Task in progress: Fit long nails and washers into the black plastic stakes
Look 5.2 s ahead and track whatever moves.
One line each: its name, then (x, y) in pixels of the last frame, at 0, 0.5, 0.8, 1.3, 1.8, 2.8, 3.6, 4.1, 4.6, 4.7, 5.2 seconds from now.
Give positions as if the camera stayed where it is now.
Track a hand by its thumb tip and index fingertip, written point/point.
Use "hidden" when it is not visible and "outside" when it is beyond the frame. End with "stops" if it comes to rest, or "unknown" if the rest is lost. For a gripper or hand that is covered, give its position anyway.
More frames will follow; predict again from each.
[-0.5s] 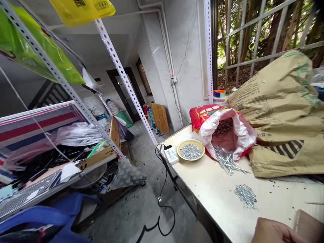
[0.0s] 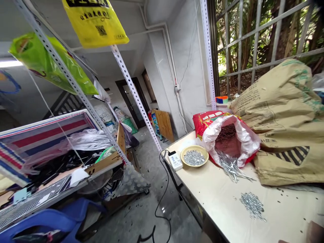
black plastic stake with nail: outside outside outside outside outside outside outside outside outside outside (321, 233)

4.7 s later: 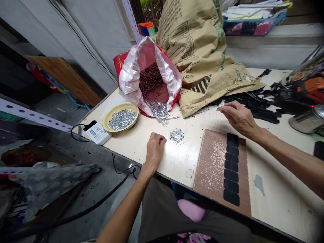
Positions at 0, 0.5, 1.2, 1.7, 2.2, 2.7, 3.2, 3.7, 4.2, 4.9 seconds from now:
black plastic stake with nail: (229, 109) (210, 147) (214, 155) (226, 163) (239, 172) (253, 180) (248, 180) (248, 178) (254, 176) (268, 176)
left hand: (164, 140)/(167, 140) (184, 143)/(181, 142) (189, 154)/(186, 152) (197, 177)/(195, 173) (205, 181)/(200, 181) (213, 169)/(209, 169) (216, 163)/(212, 166) (218, 161)/(215, 166) (223, 165)/(218, 170) (226, 173)/(219, 176)
right hand: (223, 114)/(218, 111) (198, 152)/(187, 145) (199, 160)/(188, 154) unknown

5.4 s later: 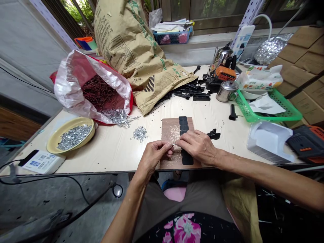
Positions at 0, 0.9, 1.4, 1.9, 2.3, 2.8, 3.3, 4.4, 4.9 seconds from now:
black plastic stake with nail: (202, 138) (202, 141) (200, 142) (205, 128) (204, 130) (202, 135) (206, 133) (203, 136) hidden
left hand: (173, 144)/(174, 148) (173, 143)/(173, 148) (174, 142)/(175, 146) (169, 140)/(170, 134) stops
right hand: (181, 143)/(179, 143) (178, 144)/(181, 144) (181, 144)/(178, 144) (185, 128)/(183, 129) (188, 135)/(186, 138) (185, 130)/(186, 133) (189, 134)/(186, 137) (189, 139)/(185, 143) (286, 168)/(272, 162)

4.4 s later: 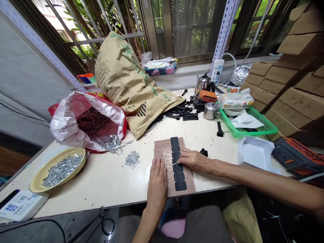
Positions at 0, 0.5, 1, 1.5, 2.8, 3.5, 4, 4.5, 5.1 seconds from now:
bunch of black plastic stakes: (184, 113) (184, 113) (184, 113) (159, 140) (150, 139) (146, 137) (143, 136) (143, 139) (141, 136)
right hand: (181, 162)/(178, 166) (273, 188)/(260, 181) (190, 118)/(188, 117) (166, 142)/(164, 141) (171, 116)/(166, 112) (167, 115)/(166, 117) (171, 121)/(171, 121) (157, 126)/(159, 129) (167, 119)/(168, 115)

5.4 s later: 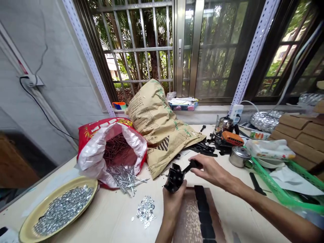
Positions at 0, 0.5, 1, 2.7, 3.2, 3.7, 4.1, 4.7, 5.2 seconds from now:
bunch of black plastic stakes: (175, 179) (132, 209) outside outside outside outside (127, 242) (123, 236) (122, 235)
long silver nail: hidden hidden hidden hidden hidden hidden (121, 207) (108, 223) (101, 223)
left hand: (185, 179)/(180, 171) (151, 208)/(146, 200) (115, 242)/(114, 237) (104, 240)/(109, 231) outside (130, 242)/outside (142, 242)/(141, 228) (137, 235)/(136, 229) (131, 235)/(129, 227)
right hand: (193, 168)/(188, 162) (165, 188)/(160, 171) (141, 186)/(139, 188) (133, 185)/(133, 180) unknown

